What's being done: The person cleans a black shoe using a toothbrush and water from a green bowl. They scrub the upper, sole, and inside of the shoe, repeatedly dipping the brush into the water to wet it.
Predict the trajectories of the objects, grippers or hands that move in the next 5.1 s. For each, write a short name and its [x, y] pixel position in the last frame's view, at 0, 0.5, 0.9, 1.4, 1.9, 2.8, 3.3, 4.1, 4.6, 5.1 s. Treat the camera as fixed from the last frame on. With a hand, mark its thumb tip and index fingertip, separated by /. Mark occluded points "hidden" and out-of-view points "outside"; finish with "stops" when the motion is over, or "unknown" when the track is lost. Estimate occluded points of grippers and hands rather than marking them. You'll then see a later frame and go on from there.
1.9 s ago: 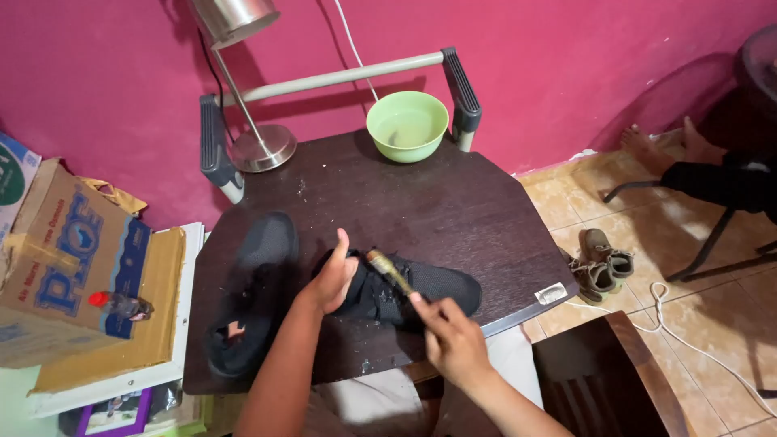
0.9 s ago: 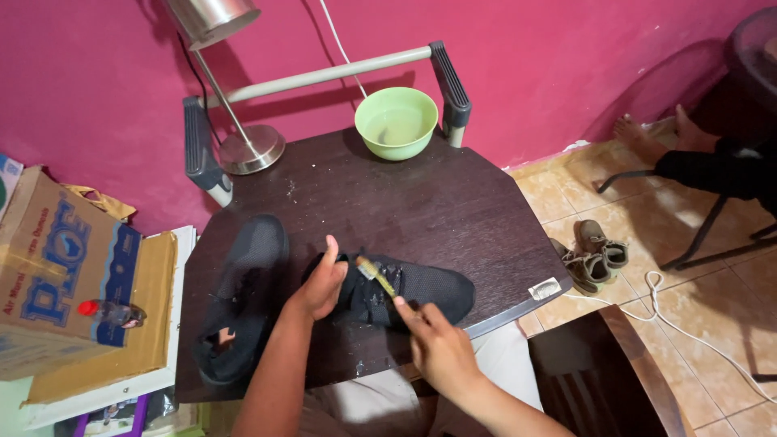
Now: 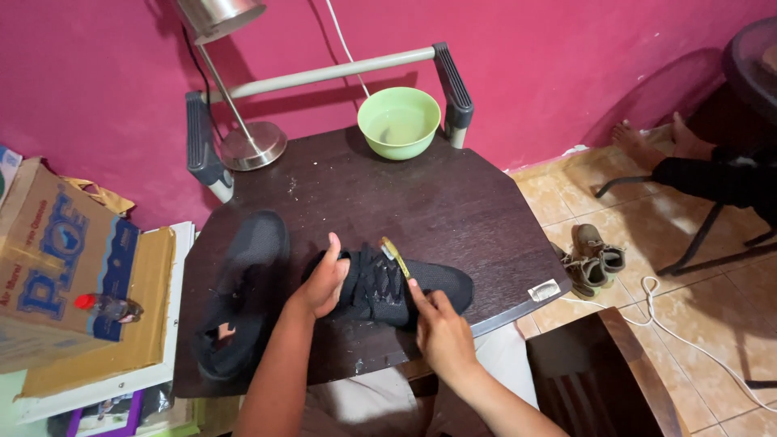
black lace-up shoe: [390, 289] [390, 292] [390, 293] [379, 304] [370, 319] [356, 308] [346, 305] stops
yellow toothbrush: [401, 263] [398, 269] [401, 259] [435, 234] [419, 126] [424, 113] [426, 162] [369, 301] [407, 270] [380, 288]
left hand: [331, 235]/[334, 268] [337, 239]/[335, 274] [333, 234]/[336, 273] [372, 282]/[356, 271] [379, 308]/[381, 278] [360, 291]/[344, 251] [356, 282]/[350, 278] [347, 290]/[354, 285] [342, 283]/[346, 268] [344, 284]/[348, 271]
right hand: [423, 318]/[412, 281] [427, 323]/[410, 284] [431, 311]/[416, 277] [457, 284]/[444, 252] [430, 144]/[421, 131] [438, 126]/[428, 115] [447, 196]/[436, 171] [404, 346]/[385, 312] [437, 319]/[422, 285] [422, 329]/[396, 302]

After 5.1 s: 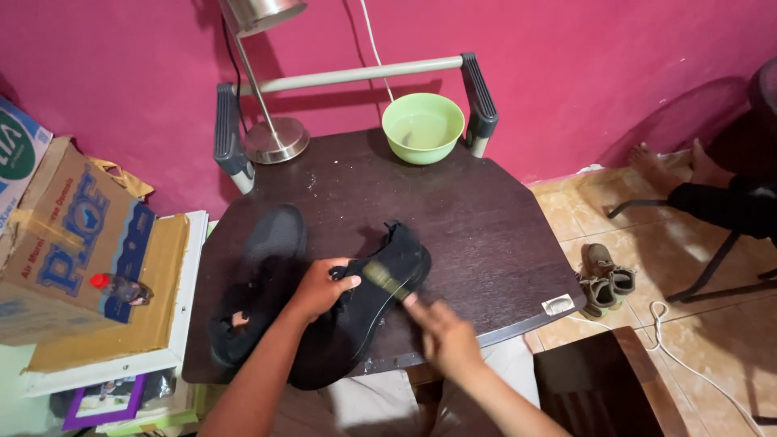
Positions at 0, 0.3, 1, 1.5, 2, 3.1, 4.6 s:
black lace-up shoe: [361, 305] [362, 309] [362, 300] [363, 300] [441, 284] [402, 268] [398, 267]
yellow toothbrush: [393, 286] [392, 287] [438, 244] [470, 220] [526, 256] [454, 167] [439, 124]
left hand: [358, 280]/[363, 267] [360, 284]/[368, 271] [358, 278]/[362, 259] [363, 279]/[363, 261] [433, 276]/[410, 259] [386, 304]/[374, 302] [374, 240]/[382, 245]
right hand: [431, 330]/[409, 301] [429, 325]/[408, 299] [468, 279]/[448, 254] [488, 267]/[478, 234] [527, 293]/[533, 271] [457, 200]/[460, 165] [456, 148]/[448, 129]

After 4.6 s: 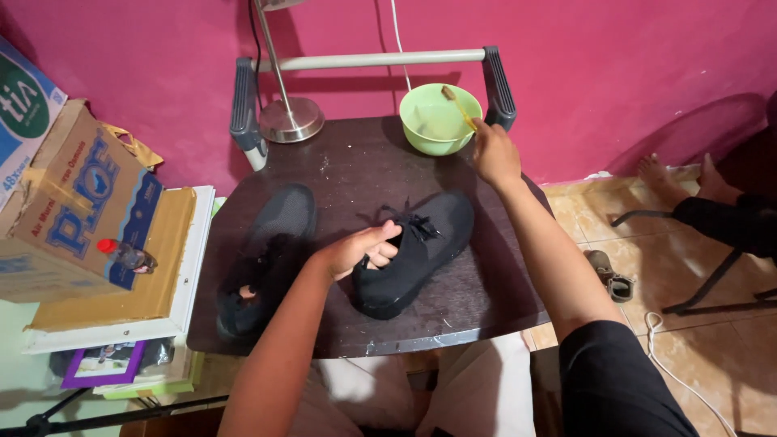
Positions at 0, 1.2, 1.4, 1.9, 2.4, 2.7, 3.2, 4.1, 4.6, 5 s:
black lace-up shoe: [413, 252] [419, 252] [419, 251] [417, 257] [421, 258] [421, 257] [422, 255] [421, 256] [422, 255] [429, 251]
yellow toothbrush: [465, 114] [389, 309] [395, 302] [424, 291] [435, 271] [440, 275] [445, 260] [443, 268] [452, 291] [511, 241]
left hand: [393, 223]/[397, 230] [390, 210]/[403, 237] [386, 209]/[401, 237] [376, 212]/[398, 241] [387, 214]/[406, 246] [386, 209]/[406, 247] [389, 208]/[410, 246] [388, 211]/[406, 244] [386, 221]/[402, 254] [420, 274]/[409, 273]
right hand: [479, 140]/[473, 120] [428, 351]/[413, 322] [432, 347]/[415, 317] [473, 304]/[448, 294] [483, 292]/[459, 280] [489, 288]/[464, 282] [481, 273]/[463, 262] [478, 305]/[465, 284] [487, 333]/[475, 302] [534, 286]/[529, 255]

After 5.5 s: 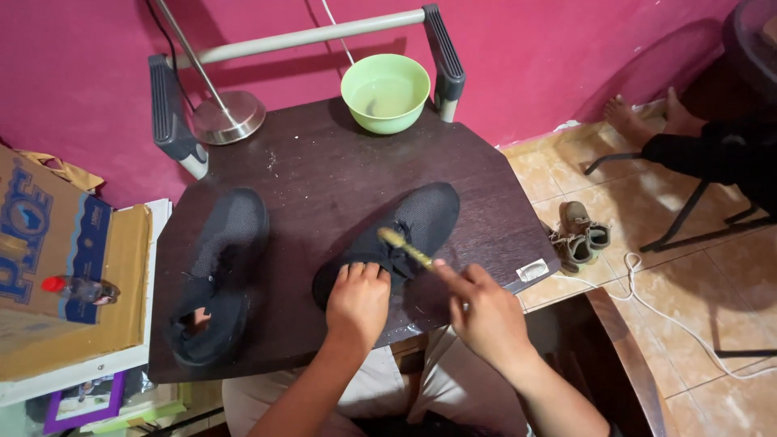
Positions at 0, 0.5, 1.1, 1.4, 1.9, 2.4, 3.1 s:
black lace-up shoe: [388, 246] [385, 247] [382, 265] [398, 271] [403, 268] [324, 299] [339, 288]
yellow toothbrush: [413, 251] [432, 243] [489, 258] [508, 305] [522, 268] [352, 332] [418, 263]
left hand: [376, 287]/[380, 286] [379, 275]/[375, 275] [375, 306]/[361, 282] [369, 248]/[382, 266] [367, 258]/[366, 286] [213, 317]/[226, 300] [213, 394]/[222, 378]
right hand: [458, 300]/[436, 262] [472, 296]/[454, 257] [502, 304]/[500, 278] [529, 353]/[528, 324] [530, 326]/[543, 301] [400, 372]/[385, 344] [444, 324]/[435, 287]

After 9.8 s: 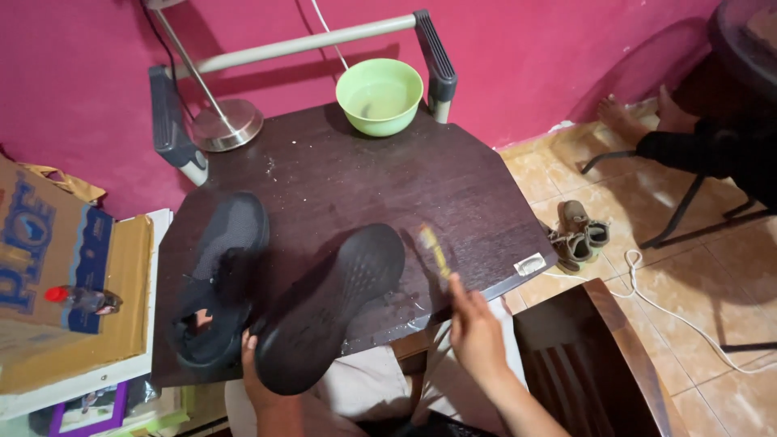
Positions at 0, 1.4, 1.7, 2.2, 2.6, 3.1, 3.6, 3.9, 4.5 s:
black lace-up shoe: [330, 307] [362, 208] [363, 219] [363, 232] [359, 248] [364, 244] [371, 258] [362, 271] [365, 268]
yellow toothbrush: [441, 261] [513, 255] [482, 219] [468, 203] [453, 147] [401, 86] [392, 75] [383, 82] [394, 84]
left hand: [251, 342]/[248, 325] [394, 257]/[394, 261] [403, 271]/[394, 272] [355, 300]/[335, 248] [394, 307]/[390, 265] [335, 274]/[311, 220] [341, 307]/[314, 273] [338, 328]/[304, 282] [377, 288]/[386, 245]
right hand: [457, 317]/[448, 277] [518, 298]/[522, 274] [492, 264]/[494, 239] [477, 246]/[479, 218] [474, 165]/[469, 157] [412, 86]/[408, 82] [411, 81]/[402, 73] [411, 98]/[399, 82] [430, 131]/[410, 104]

